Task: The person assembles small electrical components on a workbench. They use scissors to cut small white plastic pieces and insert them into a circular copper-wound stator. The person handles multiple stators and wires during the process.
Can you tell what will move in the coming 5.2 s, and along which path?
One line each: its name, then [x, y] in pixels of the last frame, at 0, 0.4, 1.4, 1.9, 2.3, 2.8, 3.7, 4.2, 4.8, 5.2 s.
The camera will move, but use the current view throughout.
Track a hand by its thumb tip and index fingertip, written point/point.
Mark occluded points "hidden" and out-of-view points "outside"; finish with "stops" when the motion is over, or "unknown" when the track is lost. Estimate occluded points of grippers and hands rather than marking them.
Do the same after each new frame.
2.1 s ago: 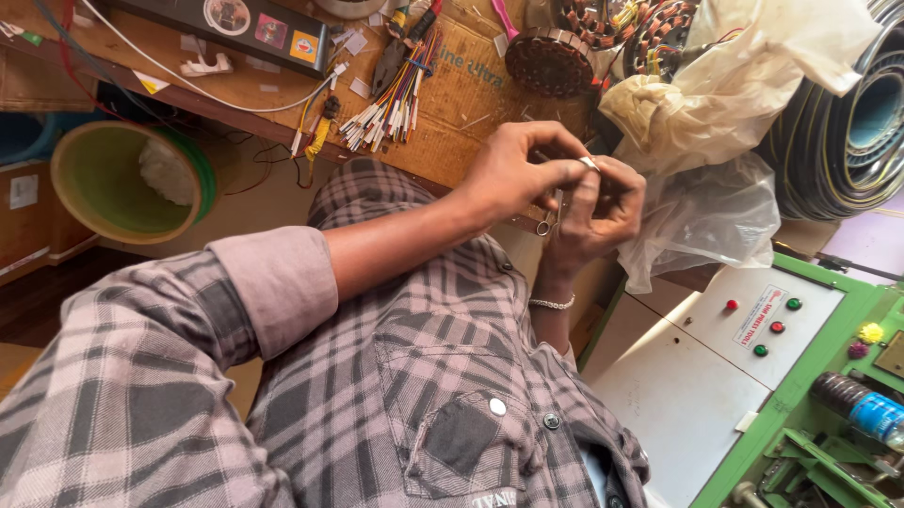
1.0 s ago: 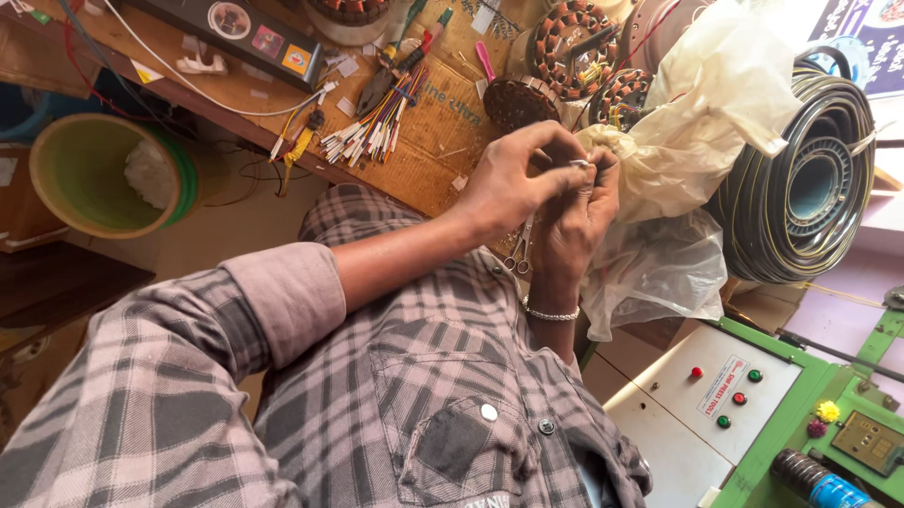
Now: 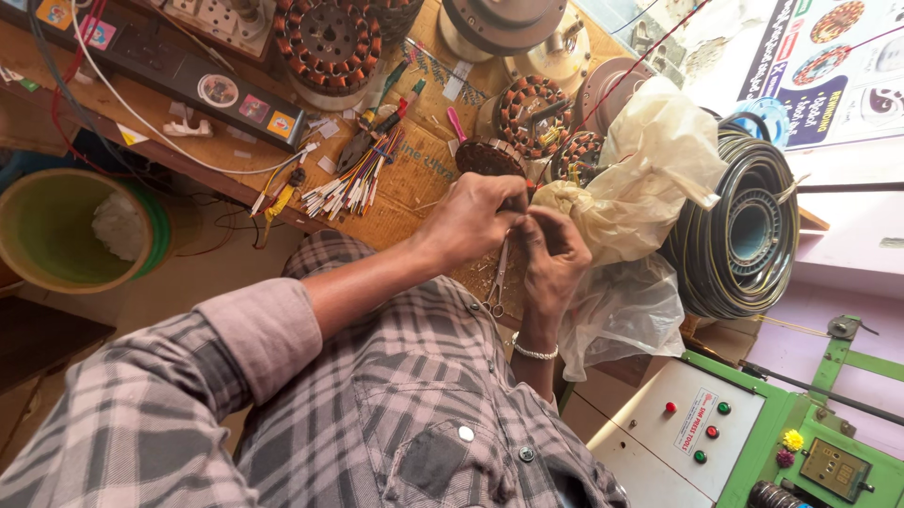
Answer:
small white plastic piece: [527, 213] [535, 230] hidden hidden hidden hidden hidden hidden hidden [507, 162]
left hand: [520, 214]/[518, 205] [528, 229]/[523, 228] [512, 217]/[512, 211] [516, 205]/[508, 197] [500, 203]/[500, 199] [494, 230]/[486, 225] [488, 256]/[496, 247] [478, 245]/[480, 225] [447, 184]/[455, 159] [486, 167]/[500, 132]
right hand: [523, 219]/[532, 208] [529, 236]/[542, 233] [530, 217]/[527, 210] [521, 211]/[518, 213] [512, 221]/[508, 212] [501, 236]/[501, 232] [504, 263]/[499, 255] [490, 248]/[485, 246] [521, 166]/[525, 165] [514, 171]/[515, 166]

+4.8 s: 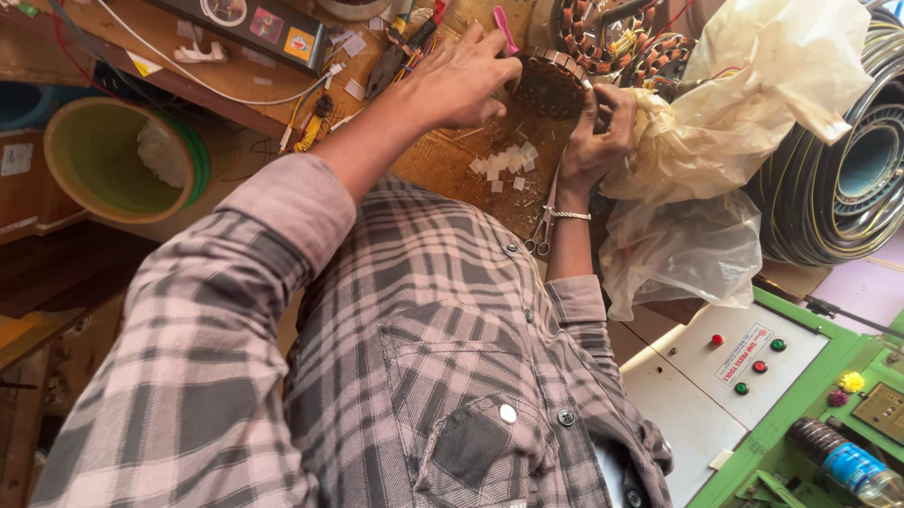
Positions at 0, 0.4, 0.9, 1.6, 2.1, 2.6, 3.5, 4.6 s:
small white plastic piece: hidden [572, 86] [562, 80] [552, 80] [558, 92] [555, 96] [543, 109] hidden
left hand: [497, 116]/[508, 84] [544, 91]/[565, 45] [545, 82]/[568, 58] [542, 86]/[546, 54] [550, 95]/[548, 75] [545, 97]/[540, 77] [533, 119]/[547, 82] [538, 104]/[529, 77]
right hand: [589, 91]/[595, 89] [580, 98]/[582, 92] [570, 91]/[574, 86] [556, 85]/[561, 81] [564, 96]/[569, 94] [560, 101]/[562, 99] [540, 115]/[559, 89] [545, 101]/[557, 84]

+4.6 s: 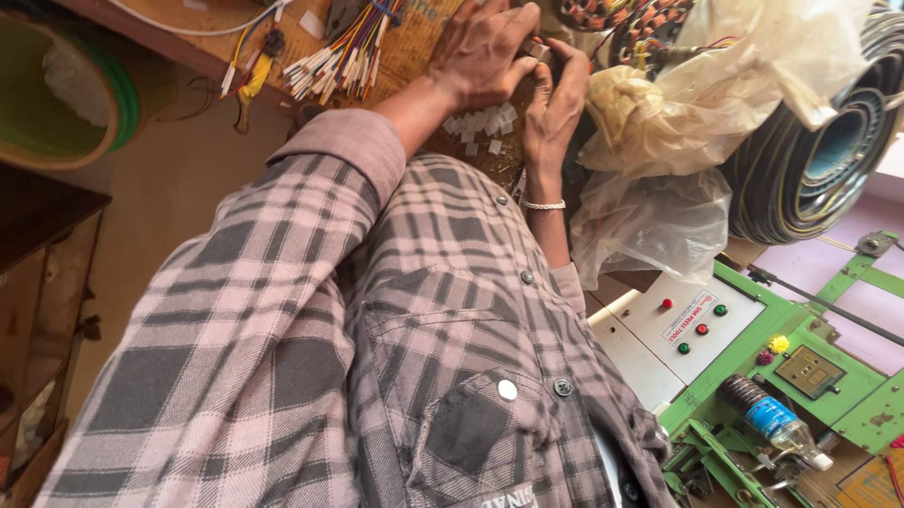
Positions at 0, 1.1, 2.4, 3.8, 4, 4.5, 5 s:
dark round copper-wound stator: [537, 54] [537, 44] [560, 51] [543, 54] [533, 53] [539, 48] [562, 34]
left hand: [530, 63]/[522, 30] [522, 51]/[529, 18] [508, 76]/[535, 15] [507, 64]/[522, 33] [503, 59]/[520, 35] [526, 57]/[534, 31] [526, 61]/[522, 40]
right hand: [539, 60]/[552, 41] [525, 77]/[567, 49] [540, 91]/[561, 42] [526, 75]/[556, 49] [539, 57]/[560, 26] [532, 63]/[548, 35] [538, 62]/[577, 20]

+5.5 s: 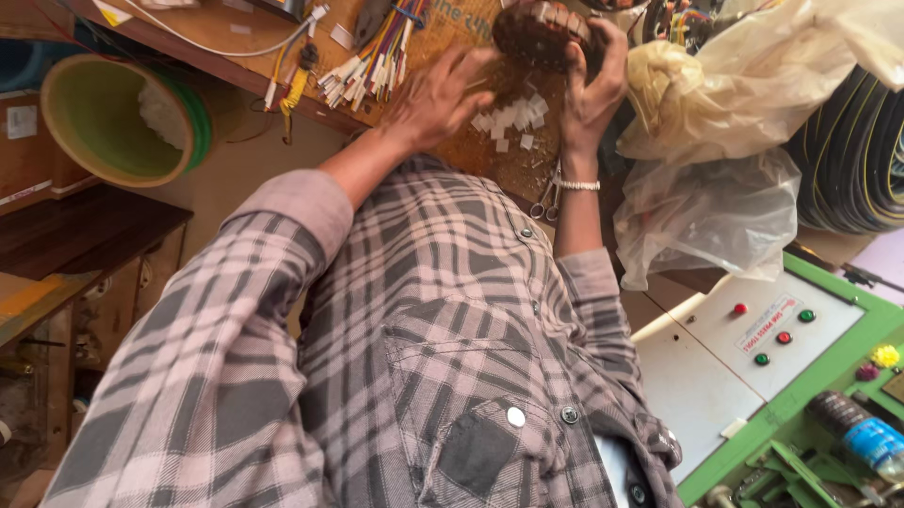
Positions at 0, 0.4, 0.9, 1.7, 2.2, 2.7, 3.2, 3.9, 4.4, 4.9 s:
dark round copper-wound stator: [545, 35] [542, 47] [546, 55] stops
metal scissors: [549, 195] [549, 195] [554, 168] [552, 180] [553, 204] [552, 150] [507, 152] [504, 148] [504, 145] [521, 136]
small white plastic piece: hidden hidden [467, 113] [467, 113] [476, 99] [490, 78] [519, 54] [528, 33] [524, 25] outside
left hand: [490, 94]/[489, 53] [477, 139]/[491, 96] [446, 161]/[459, 120] [420, 150]/[460, 110] [438, 166]/[452, 152] [482, 78]/[491, 51] [520, 32]/[526, 26] [523, 9]/[524, 10] [517, 2]/[520, 3] outside
right hand: [570, 40]/[592, 21] [574, 35]/[608, 16] [556, 193]/[559, 188] [536, 224]/[570, 199] [537, 238]/[560, 214] [512, 191]/[524, 175] [485, 219]/[473, 169] [494, 220]/[481, 176] [491, 212]/[481, 185] [496, 201]/[488, 174]

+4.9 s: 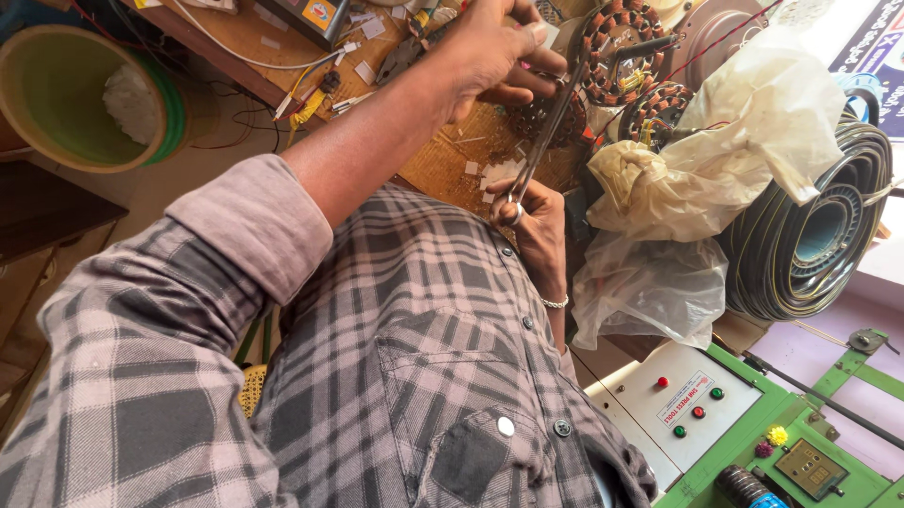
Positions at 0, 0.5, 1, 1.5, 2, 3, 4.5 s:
metal scissors: [538, 148] [522, 145] [534, 138] [534, 140] [539, 142] [428, 63] [428, 63]
small white plastic piece: [547, 35] [557, 72] [564, 75] [557, 83] [555, 90] [509, 112] [543, 116]
left hand: [541, 34]/[538, 32] [558, 55]/[558, 55] [565, 57]/[561, 59] [561, 66]/[556, 66] [557, 70]/[555, 71] [506, 102]/[503, 93] [535, 118]/[525, 109]
right hand: [501, 206]/[492, 189] [497, 214]/[480, 183] [501, 216]/[483, 192] [501, 218]/[479, 191] [500, 216]/[486, 205] [521, 118]/[526, 101] [544, 117]/[539, 116]

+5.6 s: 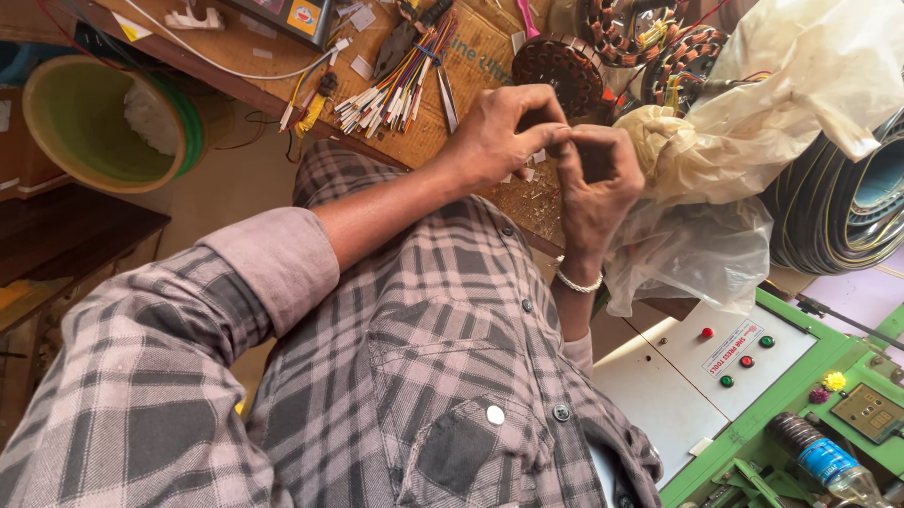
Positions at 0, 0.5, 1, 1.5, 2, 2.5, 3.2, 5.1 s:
small white plastic piece: hidden hidden hidden hidden hidden [616, 134] [590, 154] hidden
left hand: [565, 129]/[556, 131] [574, 132]/[564, 121] [577, 146]/[573, 122] [579, 145]/[571, 126] [580, 132]/[574, 114] [595, 105]/[587, 116] [584, 162]/[594, 142] unknown
right hand: [560, 138]/[573, 136] [567, 138]/[582, 138] [574, 138]/[590, 142] [578, 145]/[595, 150] [587, 131]/[588, 127] [625, 143]/[628, 132] [595, 163]/[587, 123] [600, 89]/[608, 81]

